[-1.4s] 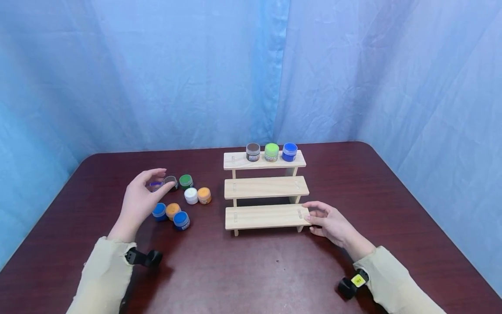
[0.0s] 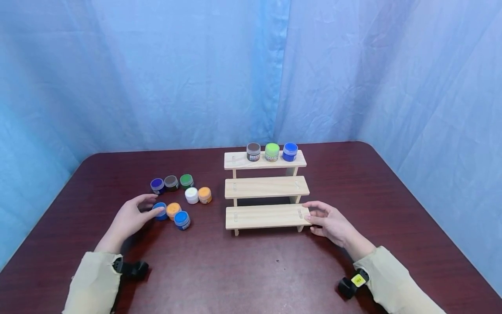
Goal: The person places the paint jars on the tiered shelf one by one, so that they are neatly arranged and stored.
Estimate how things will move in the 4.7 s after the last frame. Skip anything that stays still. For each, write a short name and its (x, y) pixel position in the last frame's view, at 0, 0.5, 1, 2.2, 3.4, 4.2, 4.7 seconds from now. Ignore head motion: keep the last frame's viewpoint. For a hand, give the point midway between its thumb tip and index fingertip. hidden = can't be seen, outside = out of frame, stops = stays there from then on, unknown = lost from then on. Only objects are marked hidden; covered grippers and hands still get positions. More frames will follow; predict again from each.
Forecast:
sky blue paint jar: (160, 211) (160, 211) (160, 211) (155, 204) (174, 179) (206, 161) (221, 155)
left hand: (167, 201) (169, 208) (169, 210) (162, 201) (181, 177) (213, 160) (229, 154)

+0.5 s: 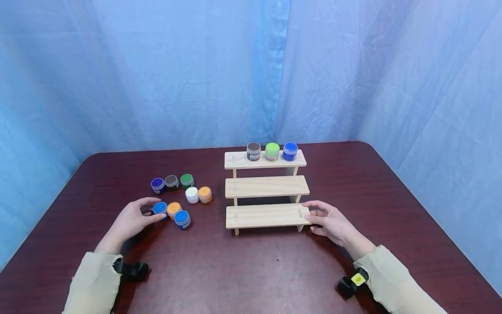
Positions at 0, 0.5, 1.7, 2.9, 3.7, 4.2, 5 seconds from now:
sky blue paint jar: (161, 210) (160, 210) (155, 204) (175, 178) (207, 161) (222, 155) hidden
left hand: (169, 207) (170, 209) (163, 200) (182, 176) (213, 160) (229, 153) unknown

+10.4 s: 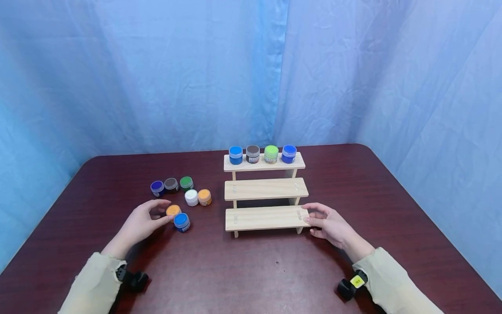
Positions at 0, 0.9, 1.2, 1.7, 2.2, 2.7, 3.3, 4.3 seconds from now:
orange paint jar: (173, 213) (174, 213) (172, 213) (166, 209) (164, 202) (172, 192) (193, 180) hidden
left hand: (178, 209) (180, 211) (179, 212) (173, 206) (170, 198) (178, 190) (199, 179) unknown

